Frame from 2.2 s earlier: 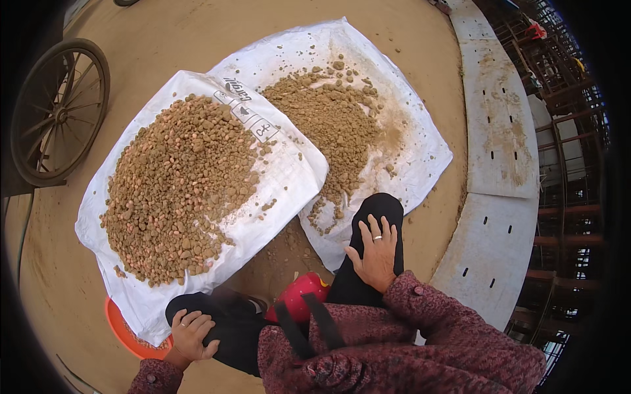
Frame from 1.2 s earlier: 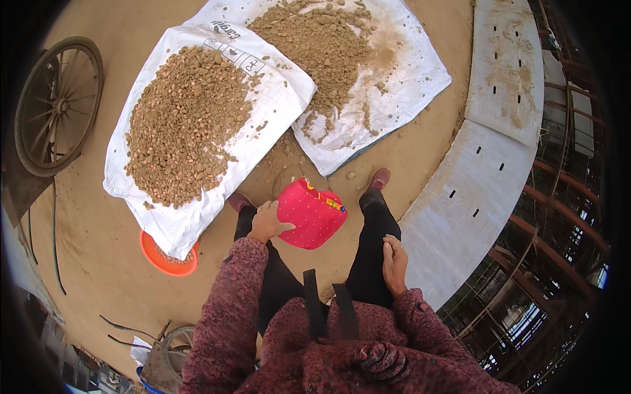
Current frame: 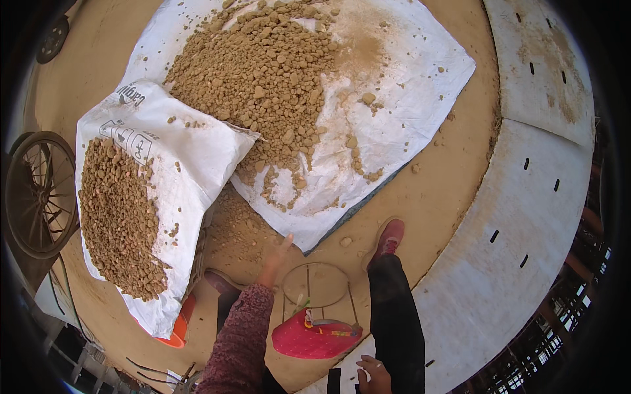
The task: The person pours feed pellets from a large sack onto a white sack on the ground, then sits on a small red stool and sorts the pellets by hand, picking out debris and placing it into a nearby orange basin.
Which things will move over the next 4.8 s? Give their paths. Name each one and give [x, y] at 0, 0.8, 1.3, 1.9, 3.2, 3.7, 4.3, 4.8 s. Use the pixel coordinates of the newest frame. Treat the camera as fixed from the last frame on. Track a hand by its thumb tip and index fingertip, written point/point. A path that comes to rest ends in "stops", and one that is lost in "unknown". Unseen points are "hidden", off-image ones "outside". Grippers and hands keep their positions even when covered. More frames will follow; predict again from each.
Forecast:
white woven sack with green and orange print: [301, 98] [330, 56] [283, 39] [266, 33] [233, 36] [229, 35] [242, 45] [206, 39]
left hand: [291, 235]/[284, 233] [228, 152]/[230, 170] [227, 168]/[241, 167] [202, 160]/[218, 149] [185, 188]/[206, 187] [180, 187]/[198, 180] [235, 213]/[249, 219] [165, 202]/[190, 181]
right hand: [361, 370]/[361, 363] [371, 342]/[370, 336] [428, 211]/[398, 229] [383, 88]/[366, 83] [230, 40]/[230, 38] [226, 43]/[224, 42] [178, 20]/[171, 10] [194, 20]/[184, 14]

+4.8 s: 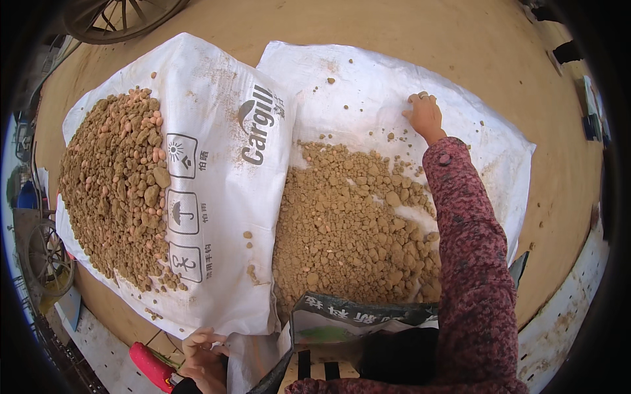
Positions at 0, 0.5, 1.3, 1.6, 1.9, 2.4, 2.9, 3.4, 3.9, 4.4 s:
white woven sack with green and orange print: [380, 197] [378, 194] [371, 197] [370, 199] [370, 202] [366, 202] [365, 203] [368, 207] [370, 206] [387, 183]
left hand: [176, 366]/[202, 337] [211, 383]/[208, 367] [235, 387]/[236, 372] [239, 388]/[241, 371] [241, 386]/[243, 371] stops
right hand: [406, 116]/[412, 97] [355, 121]/[352, 119] [341, 142]/[337, 139] [340, 152]/[334, 150] [325, 155]/[325, 160] [317, 166]/[320, 164] [317, 169]/[316, 169] [345, 179]/[343, 178] [349, 169]/[352, 173] [416, 95]/[439, 78]

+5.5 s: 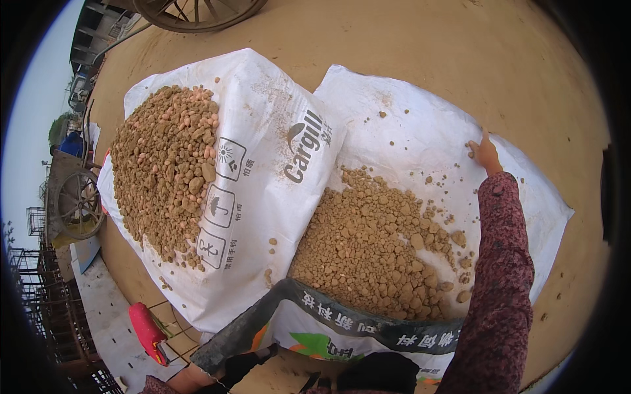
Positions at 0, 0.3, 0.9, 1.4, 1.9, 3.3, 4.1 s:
white woven sack with green and orange print: [404, 222] [401, 229] [396, 301] [402, 335] [392, 315] [388, 341] hidden
left hand: [225, 354]/[228, 348] [250, 352]/[242, 334] [275, 380]/[300, 370] [333, 308]/[384, 295] [340, 301]/[360, 288] [338, 303]/[322, 292] outside
right hand: [472, 137]/[484, 126] [470, 141]/[477, 137] [412, 299]/[425, 303] [356, 362]/[362, 358] [408, 391]/[472, 360] outside unknown

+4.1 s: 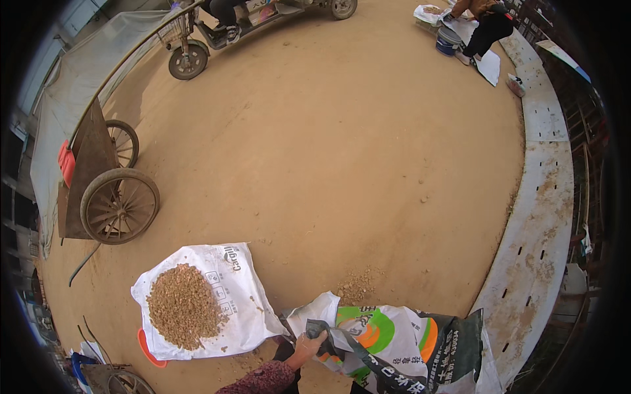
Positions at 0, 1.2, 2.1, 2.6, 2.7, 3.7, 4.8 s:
white woven sack with green and orange print: [389, 345] [473, 64] outside outside outside outside outside
left hand: [326, 331]/[322, 332] [360, 41]/[356, 46] outside outside outside outside outside
right hand: outside [524, 84]/[514, 75] outside outside outside outside outside

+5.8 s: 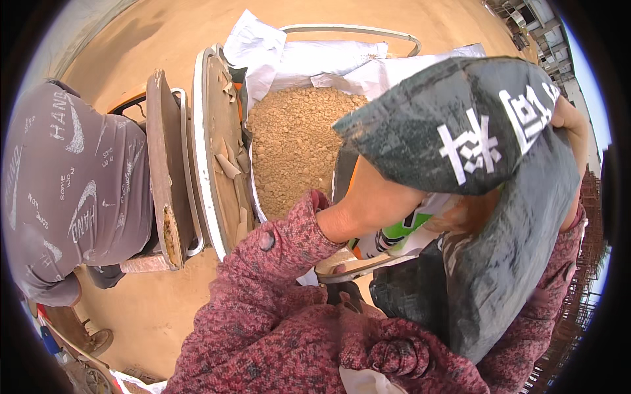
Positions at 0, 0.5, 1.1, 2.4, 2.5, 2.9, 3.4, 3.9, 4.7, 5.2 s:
white woven sack with green and orange print: [463, 187] [383, 118] [454, 85] [282, 323] [270, 345] outside outside outside outside [205, 393]
left hand: [447, 173]/[445, 141] [227, 41]/[225, 29] [221, 240]/[218, 229] [272, 330]/[263, 322] [264, 350]/[255, 343] outside outside outside outside outside
right hand: [519, 161]/[509, 138] [482, 146]/[477, 146] [374, 297]/[371, 294] [399, 334]/[394, 323] [389, 363]/[384, 351] outside outside outside outside [233, 393]/[237, 392]

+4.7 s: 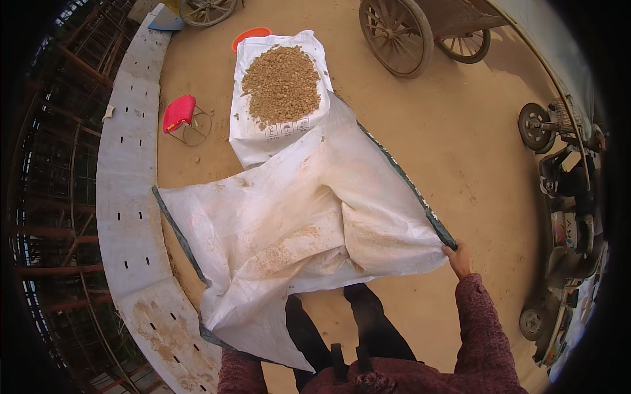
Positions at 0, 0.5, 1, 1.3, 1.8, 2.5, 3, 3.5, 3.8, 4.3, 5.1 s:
white woven sack with green and orange print: [306, 227] [310, 223] [311, 229] [312, 239] [301, 244] [297, 244] [297, 244] [287, 250] [292, 251] [319, 239] [319, 239]
left hand: [230, 285]/[242, 278] [202, 281]/[212, 282] [232, 284]/[231, 285] [200, 253]/[200, 258] [198, 218]/[194, 220] [240, 281]/[226, 268] [227, 307]/[208, 300] [216, 235]/[213, 237] [220, 224]/[217, 223] [201, 251]/[197, 246] [143, 247]/[146, 250]
right hand: [444, 248]/[449, 249] [383, 293]/[386, 300] [394, 315]/[395, 315] [422, 308]/[421, 316] [423, 314]/[423, 325] [373, 319]/[386, 318] [284, 345]/[286, 344] [279, 298]/[276, 305] [302, 320]/[298, 321] [284, 316]/[277, 318] [206, 225]/[205, 225]

